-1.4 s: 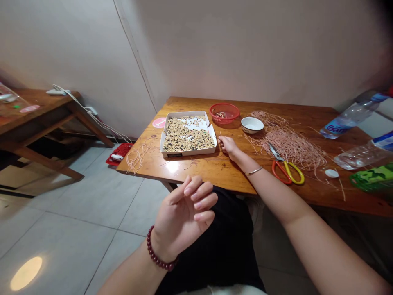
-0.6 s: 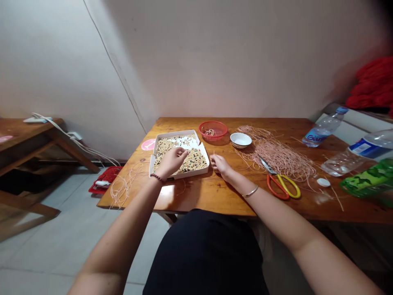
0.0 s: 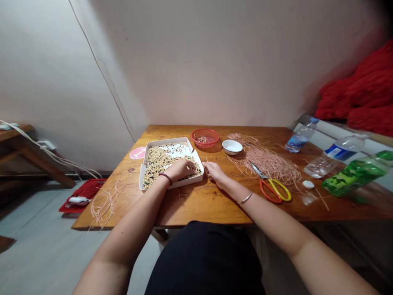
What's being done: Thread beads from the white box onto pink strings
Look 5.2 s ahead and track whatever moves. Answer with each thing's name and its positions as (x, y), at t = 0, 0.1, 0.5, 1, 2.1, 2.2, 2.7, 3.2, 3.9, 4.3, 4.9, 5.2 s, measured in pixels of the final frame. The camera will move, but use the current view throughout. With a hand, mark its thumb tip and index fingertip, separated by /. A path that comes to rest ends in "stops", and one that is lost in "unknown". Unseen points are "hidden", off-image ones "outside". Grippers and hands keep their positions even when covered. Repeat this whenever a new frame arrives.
left hand: (197, 172)/(196, 171) (196, 170)/(195, 169) (198, 169)/(196, 167) (198, 170)/(194, 169) (197, 169)/(195, 169) (198, 168)/(195, 168) (197, 168)/(195, 164) (198, 168)/(194, 164) (198, 166)/(194, 163) (196, 167)/(195, 163) (195, 158)/(193, 159) (196, 157)/(194, 163)
right hand: (203, 162)/(206, 168) (202, 160)/(206, 168) (198, 164)/(206, 169) (197, 165)/(205, 170) (197, 166)/(206, 170) (198, 165)/(207, 169) (200, 165)/(207, 168) (199, 166)/(206, 169) (198, 164)/(205, 170) (201, 164)/(206, 169) (206, 162)/(208, 165) (205, 161)/(206, 165)

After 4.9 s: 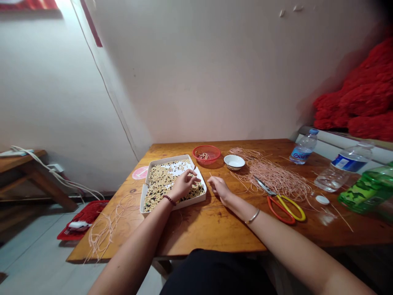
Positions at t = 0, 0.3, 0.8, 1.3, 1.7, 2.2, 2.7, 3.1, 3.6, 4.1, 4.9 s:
pink string: (209, 179) (208, 179) (207, 182) (207, 180) (206, 180) (205, 182) (207, 180) (206, 185) (205, 187) (205, 180) (206, 183)
left hand: (198, 177)/(196, 177) (199, 176)/(197, 182) (202, 183)/(202, 183) (200, 181)/(202, 182) (201, 184)/(201, 176) (202, 185)/(202, 175) (204, 184)/(204, 184) (204, 186)/(204, 186) (205, 188)/(204, 188) (201, 181)/(198, 182) (202, 184)/(200, 184)

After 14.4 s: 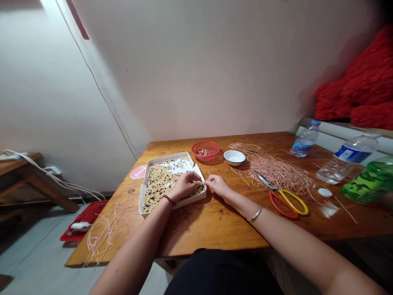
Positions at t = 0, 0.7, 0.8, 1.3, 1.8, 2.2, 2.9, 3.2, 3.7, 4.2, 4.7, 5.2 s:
left hand: (202, 183)/(201, 181) (204, 182)/(201, 184) (204, 183)/(201, 184) (202, 182)/(201, 181) (198, 188)/(198, 188) stops

